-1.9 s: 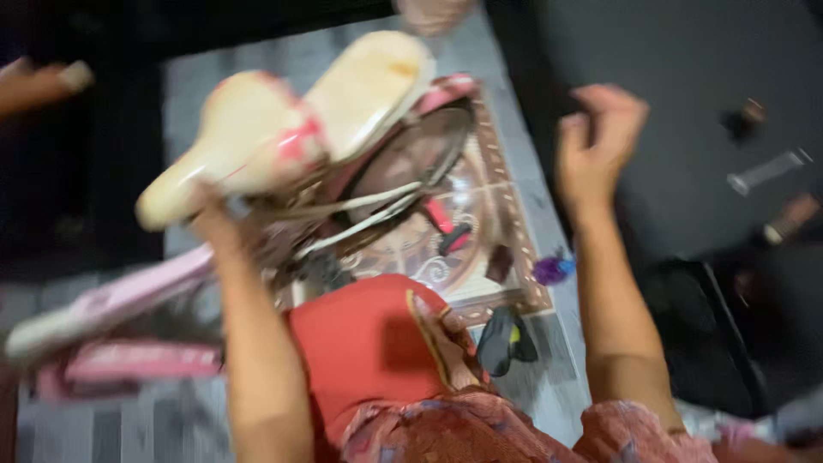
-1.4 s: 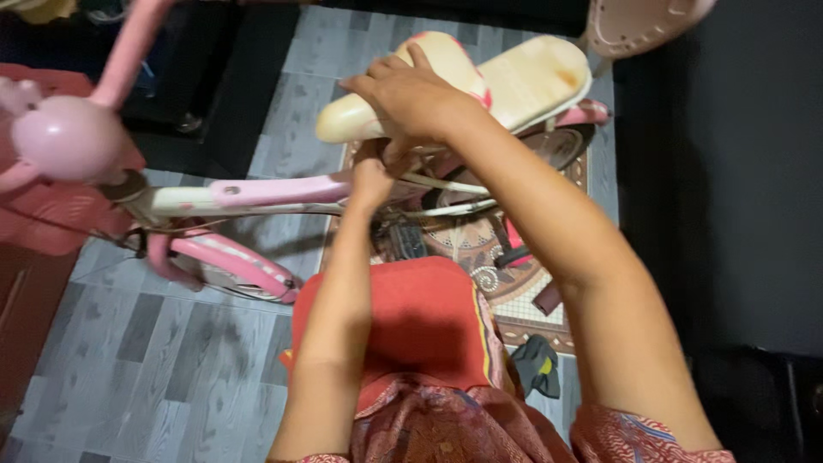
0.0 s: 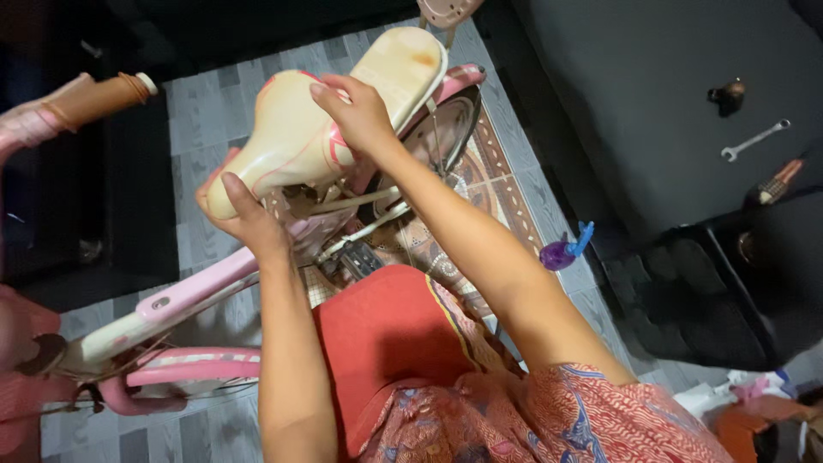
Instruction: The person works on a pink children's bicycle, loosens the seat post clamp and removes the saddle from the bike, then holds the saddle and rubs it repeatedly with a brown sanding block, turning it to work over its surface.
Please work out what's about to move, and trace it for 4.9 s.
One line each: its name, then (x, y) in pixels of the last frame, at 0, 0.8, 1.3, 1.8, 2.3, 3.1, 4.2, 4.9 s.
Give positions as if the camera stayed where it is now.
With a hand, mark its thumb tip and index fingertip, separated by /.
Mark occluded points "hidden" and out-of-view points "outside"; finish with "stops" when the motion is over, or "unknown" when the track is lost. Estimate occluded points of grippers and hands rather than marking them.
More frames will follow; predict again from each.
cream and pink bicycle saddle: (285, 139) (287, 144) (291, 157) (287, 152) (292, 161) (292, 151) (286, 133) (286, 143)
pink children's bicycle: (302, 238) (284, 236) (293, 239) (287, 236) (289, 246) (273, 248) (247, 262) (254, 257)
left hand: (227, 179)/(222, 172) (184, 166)/(209, 156) (188, 177)/(212, 166) (178, 172)/(202, 162) (181, 176)/(205, 171) (218, 195)/(211, 169) (306, 208)/(287, 186) (312, 207)/(293, 194)
right hand: (317, 91)/(325, 77) (332, 117)/(336, 98) (340, 134)/(345, 125) (329, 132)/(340, 127) (332, 146)/(341, 137) (322, 139)/(339, 93) (289, 203)/(239, 181) (299, 177)/(276, 69)

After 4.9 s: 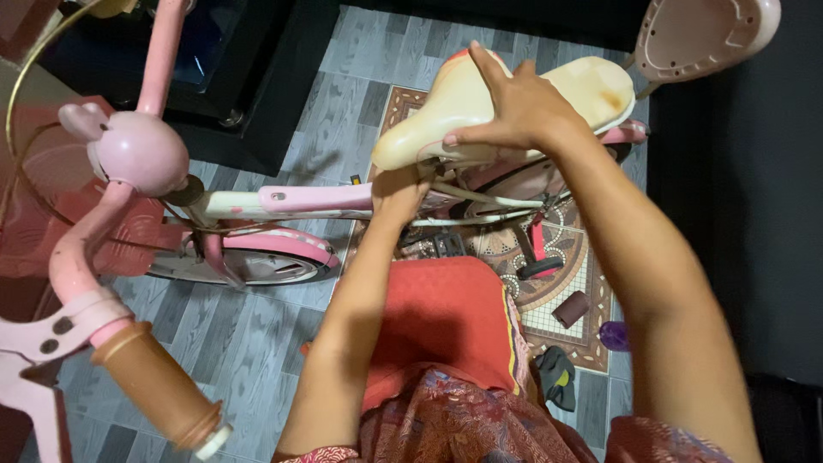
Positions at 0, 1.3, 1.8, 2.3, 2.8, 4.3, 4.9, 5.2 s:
cream and pink bicycle saddle: (457, 113) (450, 124) (455, 131) (467, 125) (474, 116) (485, 121) (487, 120) (497, 103)
pink children's bicycle: (370, 201) (409, 202) (411, 207) (420, 202) (421, 204) (426, 206) (425, 211) (414, 197)
left hand: (432, 178)/(421, 159) (370, 108)/(392, 103) (378, 113)/(398, 112) (388, 109)/(410, 110) (398, 100)/(417, 99) (411, 149)/(411, 144) (481, 248)/(472, 222) (389, 142)/(361, 99)
right hand: (455, 149)/(479, 43) (502, 114)/(510, 108) (504, 123)/(515, 123) (508, 117)/(524, 121) (507, 106)/(529, 116) (521, 102)/(540, 112) (501, 143)/(558, 106) (432, 145)/(441, 68)

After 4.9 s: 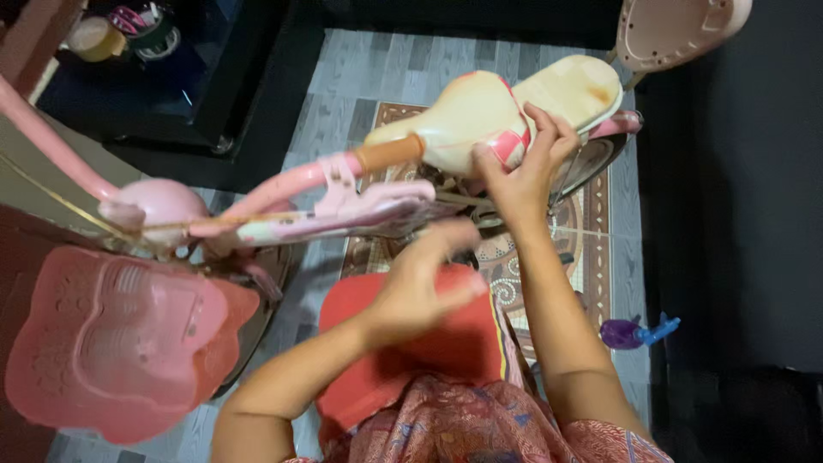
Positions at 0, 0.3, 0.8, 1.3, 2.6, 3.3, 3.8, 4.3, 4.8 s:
cream and pink bicycle saddle: (465, 125) (475, 108) (465, 111) (459, 110) (449, 112) (454, 117) (455, 117) (460, 125) (463, 114)
pink children's bicycle: (411, 216) (401, 203) (405, 217) (390, 211) (386, 195) (411, 218) (406, 209) (406, 216) (409, 209)
left hand: (464, 247)/(454, 222) (369, 150)/(338, 110) (305, 180)/(289, 163) (280, 221)/(244, 200) (294, 208)/(272, 187) (418, 156)/(394, 125) (400, 133)/(397, 122) (399, 141)/(395, 124) (394, 130)/(390, 120)
right hand: (481, 146)/(533, 107) (416, 151)/(418, 77) (408, 129)/(402, 116) (418, 169)/(398, 122) (452, 155)/(472, 60) (469, 149)/(502, 68) (466, 154)/(498, 72) (460, 155)/(504, 89) (464, 141)/(505, 79)

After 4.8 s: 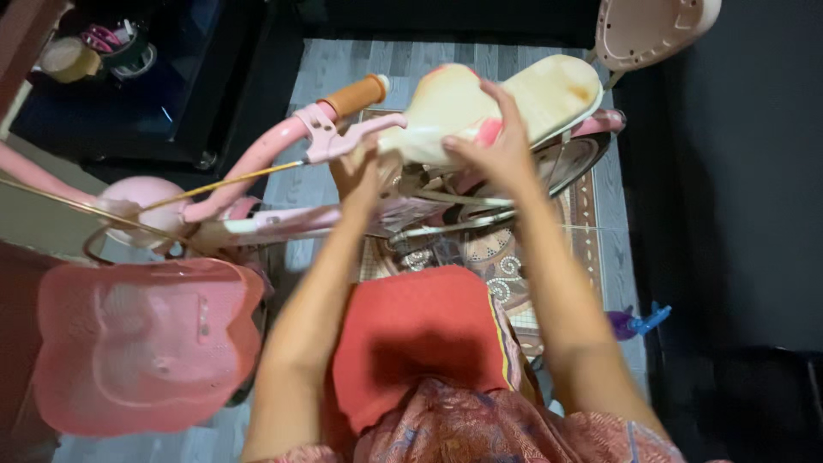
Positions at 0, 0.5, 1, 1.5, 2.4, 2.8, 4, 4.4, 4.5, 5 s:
left hand: (376, 138)/(372, 127) (369, 130)/(372, 122) (373, 133)/(384, 130) (372, 135)/(379, 128) (378, 139)/(392, 131) stops
right hand: (446, 145)/(482, 82) (468, 118)/(483, 93) (503, 172)/(499, 169) (434, 191)/(443, 186) (438, 187)/(455, 190) (439, 189)/(452, 186) (436, 193)/(450, 187) stops

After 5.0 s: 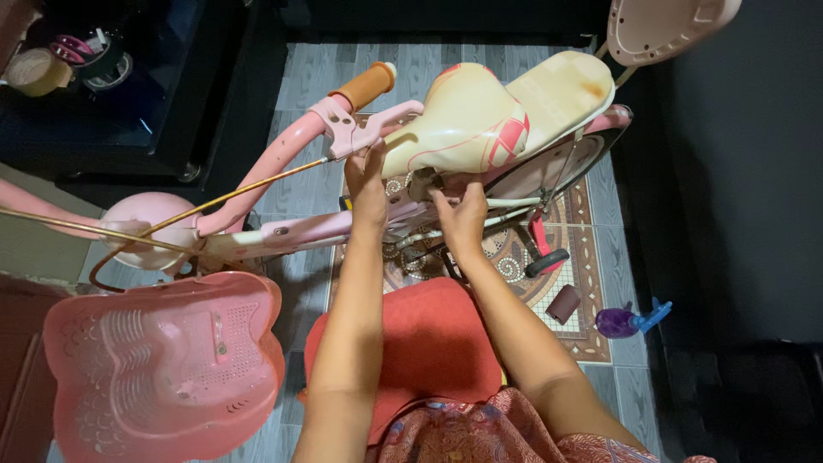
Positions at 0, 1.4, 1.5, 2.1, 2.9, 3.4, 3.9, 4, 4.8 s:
cream and pink bicycle saddle: (458, 125) (451, 123) (448, 121) (458, 135) (418, 131) (418, 135) (420, 131) (418, 135) (429, 139)
pink children's bicycle: (399, 217) (378, 217) (376, 216) (369, 224) (405, 225) (388, 222) (378, 214) (376, 217) (364, 217)
left hand: (381, 141)/(395, 131) (430, 156)/(416, 143) (429, 155)/(418, 148) (429, 158)/(428, 158) (389, 142)/(385, 135) (365, 148)/(371, 142) (350, 152)/(375, 126) (347, 155)/(376, 127) (347, 164)/(386, 114)
right hand: (433, 190)/(455, 188) (486, 85)/(491, 75) (487, 86)/(490, 75) (381, 148)/(324, 94) outside/(117, 431) (505, 152)/(541, 74) (431, 192)/(429, 141) (430, 192)/(428, 137) (430, 187)/(423, 144)

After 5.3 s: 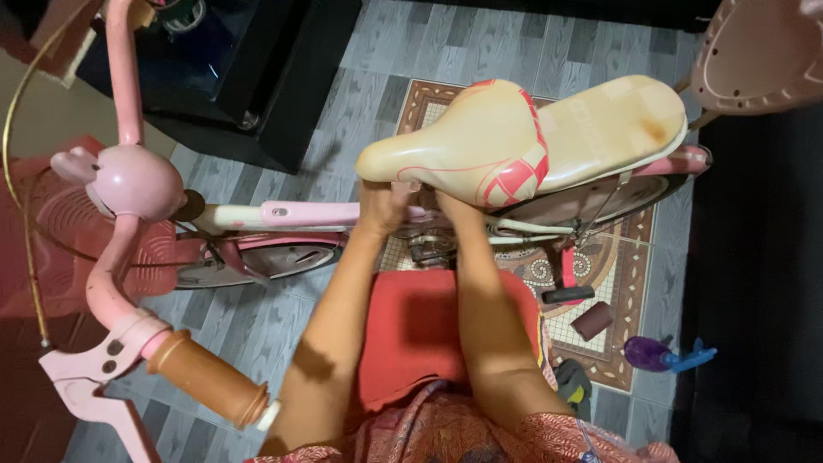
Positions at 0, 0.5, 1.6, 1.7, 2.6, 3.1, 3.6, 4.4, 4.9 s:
cream and pink bicycle saddle: (469, 148) (486, 150) (473, 138) (476, 137) (499, 151) (496, 134) (480, 141) (486, 150) hidden
pink children's bicycle: (405, 219) (376, 217) (421, 209) (424, 212) (399, 219) (401, 211) (388, 212) (374, 225) (416, 199)
left hand: (414, 184)/(411, 161) (432, 218)/(427, 182) (416, 155)/(401, 136) (417, 156)/(402, 142) (421, 155)/(424, 145) (426, 131)/(431, 125) (405, 129)/(411, 125) (404, 134)/(409, 130) unknown
right hand: (426, 168)/(440, 147) (426, 168)/(441, 144) (519, 95)/(538, 68) (521, 88)/(528, 63) (543, 124)/(556, 87) (540, 116)/(558, 91) (531, 121)/(560, 101) (549, 129)/(575, 112) unknown

